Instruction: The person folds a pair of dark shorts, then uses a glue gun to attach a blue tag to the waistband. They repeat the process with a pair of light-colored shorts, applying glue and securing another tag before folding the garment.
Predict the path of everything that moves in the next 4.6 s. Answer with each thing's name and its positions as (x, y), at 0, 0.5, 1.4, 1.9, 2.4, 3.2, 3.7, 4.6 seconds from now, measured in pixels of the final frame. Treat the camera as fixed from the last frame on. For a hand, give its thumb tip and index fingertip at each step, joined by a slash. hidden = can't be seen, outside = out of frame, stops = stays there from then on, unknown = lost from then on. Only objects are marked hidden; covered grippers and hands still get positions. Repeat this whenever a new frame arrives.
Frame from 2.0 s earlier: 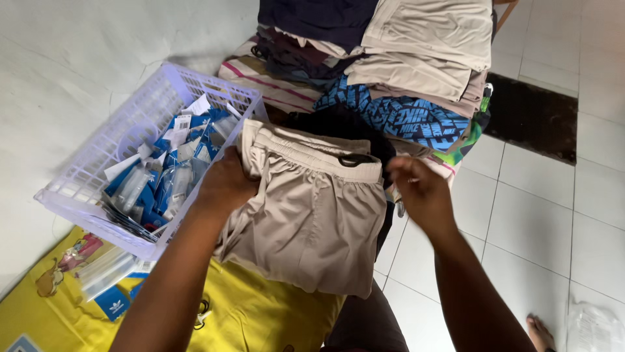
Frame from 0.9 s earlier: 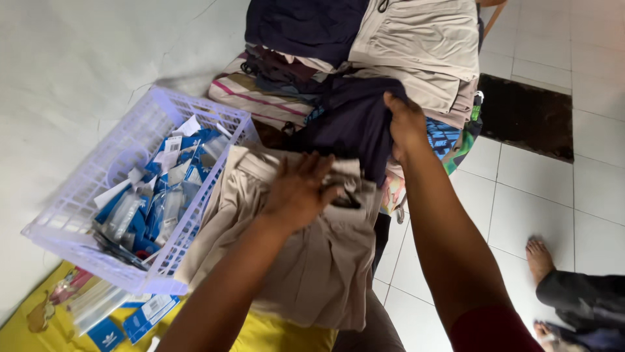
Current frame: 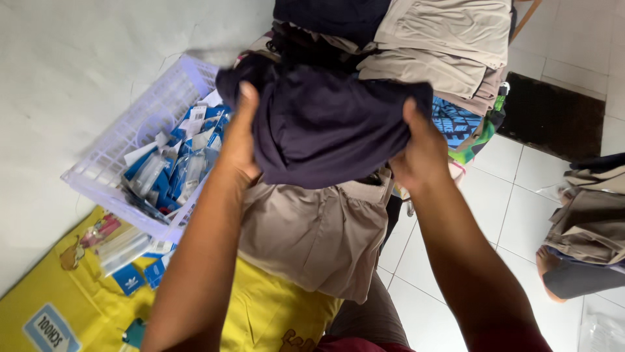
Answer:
dark navy shorts: (327, 124) (300, 209) (291, 221) (283, 197) (257, 216) (261, 235) (228, 274) outside
left hand: (255, 76)/(271, 84) (245, 172)/(216, 138) (284, 198)/(273, 177) (219, 219)/(206, 223) (177, 244)/(213, 227) (216, 248)/(223, 233) (178, 300)/(169, 272) outside
right hand: (410, 103)/(395, 98) (357, 246)/(380, 219) (302, 193)/(320, 157) (278, 258)/(266, 237) (265, 253)/(252, 245) (266, 312)/(262, 267) (288, 288)/(254, 270) outside

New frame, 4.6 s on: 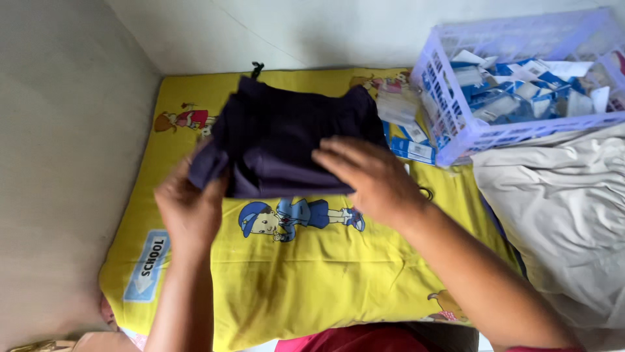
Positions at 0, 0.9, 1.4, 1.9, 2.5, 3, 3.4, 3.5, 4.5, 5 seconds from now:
dark navy shorts: (293, 140) (305, 196) (304, 197) (304, 194) (314, 185) (307, 182) (308, 181) (309, 183) (310, 180) (314, 181)
green tagging gun: (379, 177) (379, 177) (423, 189) (445, 193) stops
left hand: (230, 165)/(216, 141) (281, 179)/(284, 162) (296, 173)/(297, 158) (282, 142)/(279, 129) (284, 188)/(282, 172) (272, 171)/(276, 167) (284, 179)/(286, 172) (281, 185)/(285, 175) (298, 169)/(303, 166) (293, 169)/(301, 165)
right hand: (346, 180)/(316, 155) (384, 173)/(371, 149) (428, 206)/(431, 181) (356, 161)/(366, 151) (366, 152)/(374, 140) (298, 179)/(297, 176) (306, 169)/(304, 164) (308, 171)/(305, 166) (316, 165)/(315, 162) (387, 150)/(384, 130)

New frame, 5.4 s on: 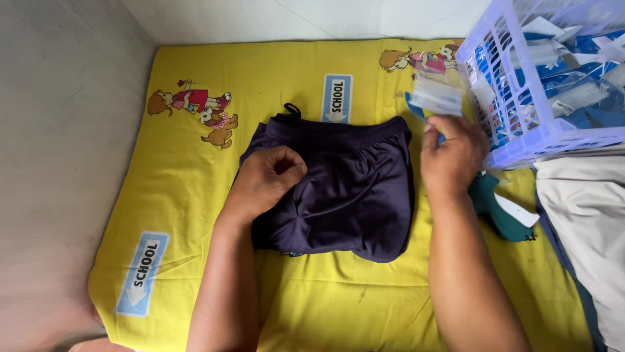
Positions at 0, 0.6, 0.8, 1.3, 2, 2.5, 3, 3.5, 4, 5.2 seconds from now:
dark navy shorts: (332, 189) (329, 190) (326, 189) (330, 187) (329, 186) (334, 187) (323, 189) stops
green tagging gun: (501, 208) (501, 208) (501, 208) (501, 208) (501, 208) (478, 199) (487, 200) (432, 179) (344, 200) (339, 201)
blue Adidas tag: (422, 113) (317, 174) (314, 179) (317, 189) (326, 199) (326, 193) (322, 190) (323, 190) (319, 189) (324, 207)
left hand: (304, 169)/(305, 167) (299, 163)/(301, 158) (299, 159)/(302, 158) (304, 179)/(304, 162) (308, 185)/(307, 140) (309, 176)/(304, 139) (304, 173)/(305, 134) (302, 174)/(302, 131) (303, 175)/(300, 125) (308, 181)/(304, 118)
right hand: (429, 126)/(429, 120) (342, 190)/(340, 192) (340, 197)/(338, 196) (337, 205)/(336, 202) (318, 176)/(319, 165) (464, 203)/(475, 171) (474, 229)/(494, 172) (412, 194)/(421, 154) (336, 197)/(334, 174) (341, 194)/(333, 177)

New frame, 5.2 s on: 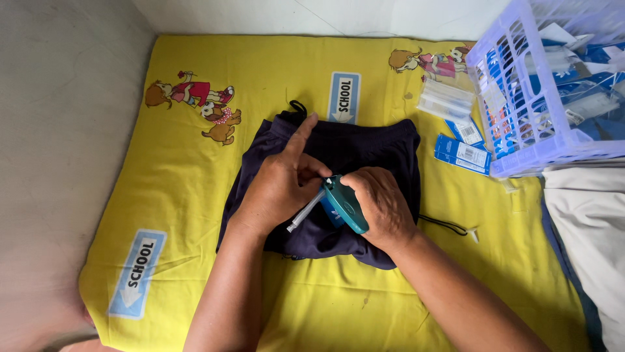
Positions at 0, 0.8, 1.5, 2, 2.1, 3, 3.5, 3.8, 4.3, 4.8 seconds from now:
green tagging gun: (346, 203) (359, 206) (362, 209) (371, 197) (371, 199) (374, 199) (382, 193) stops
blue Adidas tag: (332, 210) (334, 200) (335, 200) (335, 200) (335, 200) (342, 204) (348, 198) stops
left hand: (315, 183)/(313, 117) (328, 176)/(304, 116) (331, 192)/(313, 118) (330, 179)/(312, 117) (332, 181)/(315, 118) (340, 196)/(323, 118) (341, 184)/(323, 116) stops
right hand: (348, 197)/(341, 179) (352, 198)/(359, 180) (347, 203)/(353, 181) (358, 199)/(356, 177) (356, 200)/(350, 184) (365, 203)/(357, 182) (369, 203)/(367, 180) (362, 208)/(359, 184) (370, 210)/(366, 180) (367, 205)/(355, 178)

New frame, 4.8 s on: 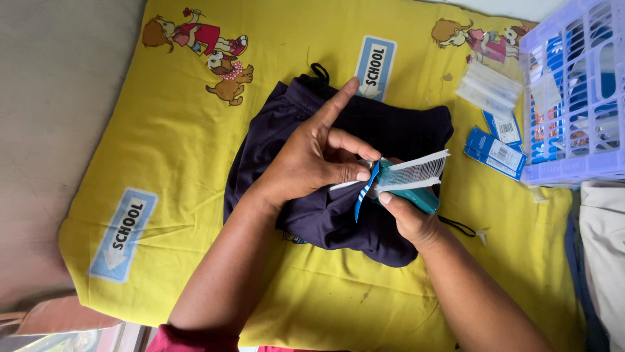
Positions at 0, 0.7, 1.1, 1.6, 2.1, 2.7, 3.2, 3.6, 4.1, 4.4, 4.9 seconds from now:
dark navy shorts: (337, 174) (334, 173) (334, 174) (336, 171) (340, 169) (342, 166) (339, 169) (345, 172) (347, 170) (342, 165) (303, 137)
green tagging gun: (406, 188) (407, 188) (404, 184) (425, 191) (491, 168) (494, 178) (498, 186) stops
blue Adidas tag: (365, 190) (371, 195) (358, 202) (340, 173) stops
left hand: (367, 175)/(355, 82) (371, 179)/(359, 89) (366, 184)/(356, 85) (333, 161)/(314, 65) (287, 131)/(247, 94) (285, 129)/(268, 129) (284, 112)/(276, 102) (283, 128)/(297, 74) (316, 131)/(312, 86) (305, 118)/(321, 96) (248, 70)/(263, 44)
right hand: (385, 195)/(376, 163) (385, 193)/(382, 163) (383, 191)/(390, 163) (420, 188)/(422, 172) (489, 180)/(507, 162) (477, 198)/(531, 178) (414, 149)/(452, 125) (407, 150)/(448, 103) (382, 147)/(410, 112) (394, 141)/(400, 121) (354, 95)/(349, 74)

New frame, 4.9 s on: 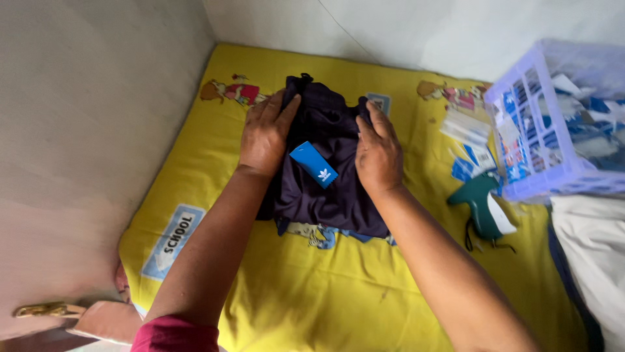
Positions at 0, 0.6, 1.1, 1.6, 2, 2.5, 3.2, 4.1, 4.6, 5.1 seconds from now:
dark navy shorts: (325, 161) (268, 104) (264, 104) (261, 105) (259, 105) (261, 105) (258, 101) stops
left hand: (288, 113)/(300, 96) (227, 49)/(239, 33) (239, 64)/(233, 43) (260, 105)/(238, 70) (261, 109)/(238, 68) (260, 110)/(239, 68) (248, 104)/(221, 60) (339, 196)/(331, 155) (352, 195)/(355, 188) (398, 200)/(390, 197)
right hand: (363, 131)/(359, 117) (292, 58)/(296, 42) (259, 92)/(273, 55) (260, 100)/(277, 64) (254, 117)/(267, 80) (253, 113)/(270, 74) (283, 128)/(305, 90) (365, 195)/(375, 166) (398, 218)/(395, 203) (463, 253)/(471, 256)

